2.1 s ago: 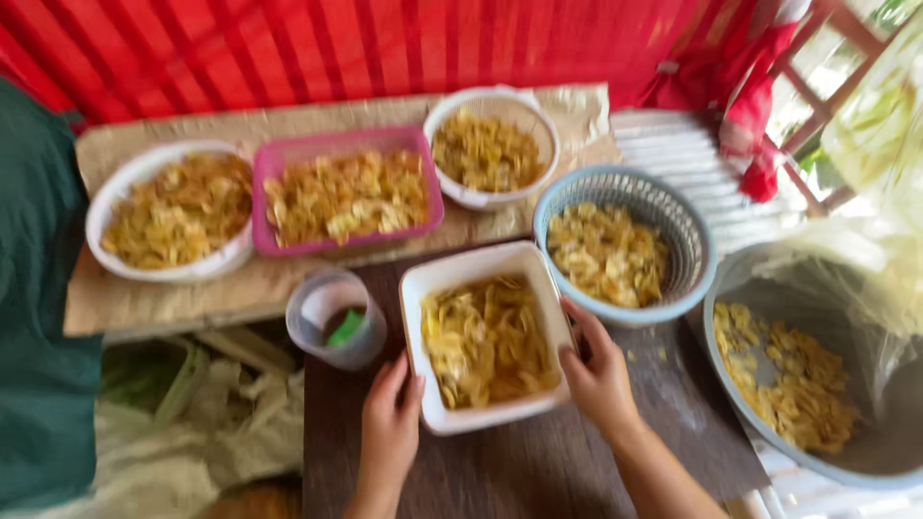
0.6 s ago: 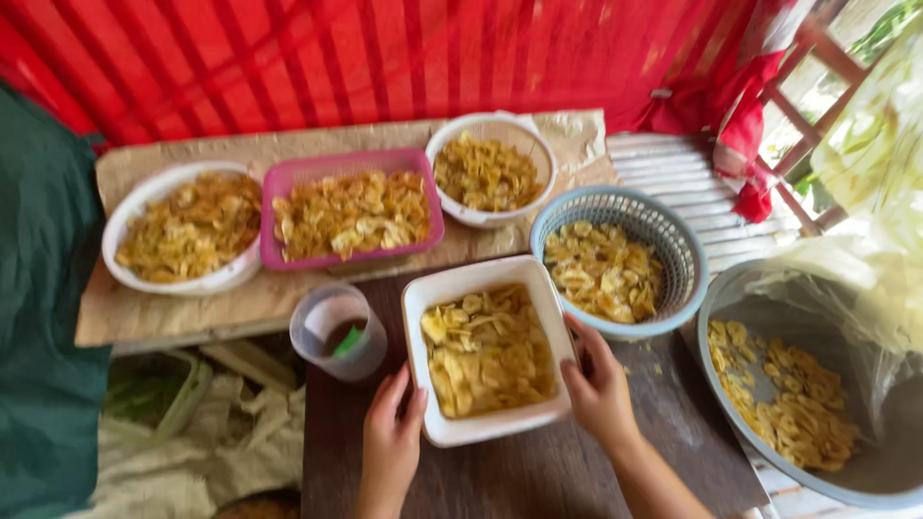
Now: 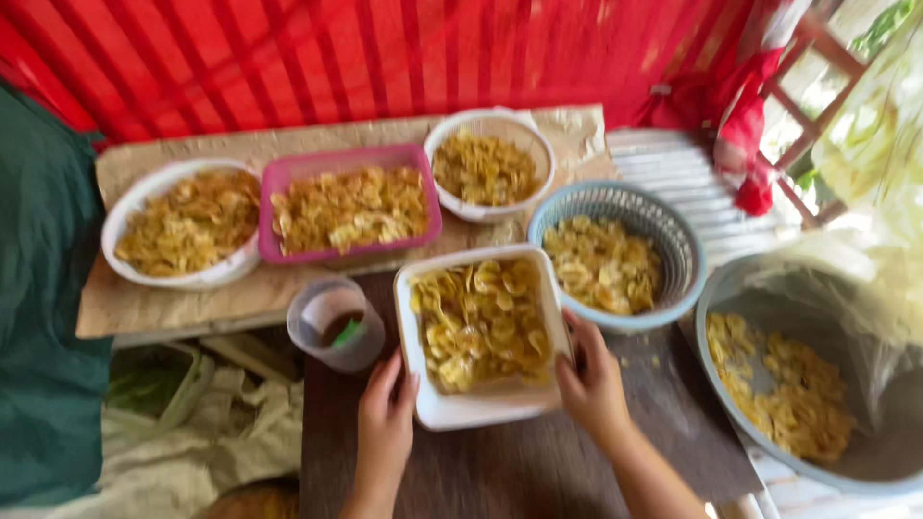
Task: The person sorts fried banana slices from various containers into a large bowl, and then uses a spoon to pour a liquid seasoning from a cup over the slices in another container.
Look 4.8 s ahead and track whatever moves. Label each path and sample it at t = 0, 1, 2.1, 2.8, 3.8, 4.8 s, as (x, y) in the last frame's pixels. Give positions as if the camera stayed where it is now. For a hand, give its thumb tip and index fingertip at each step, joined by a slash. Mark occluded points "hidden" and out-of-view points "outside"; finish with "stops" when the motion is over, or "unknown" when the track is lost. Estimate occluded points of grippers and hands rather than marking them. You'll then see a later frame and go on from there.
square white container of banana slices: (482, 337) (475, 327) (471, 318) (474, 317) (473, 332) (468, 331)
left hand: (418, 374)/(415, 352) (413, 365)/(406, 346) (408, 359)/(403, 340) (411, 353)/(410, 333) (409, 367)/(410, 350) (405, 374)/(403, 356)
right hand: (562, 357)/(563, 314) (549, 337)/(549, 296) (548, 346)/(549, 302) (550, 342)/(554, 297) (550, 351)/(551, 306) (545, 352)/(544, 307)

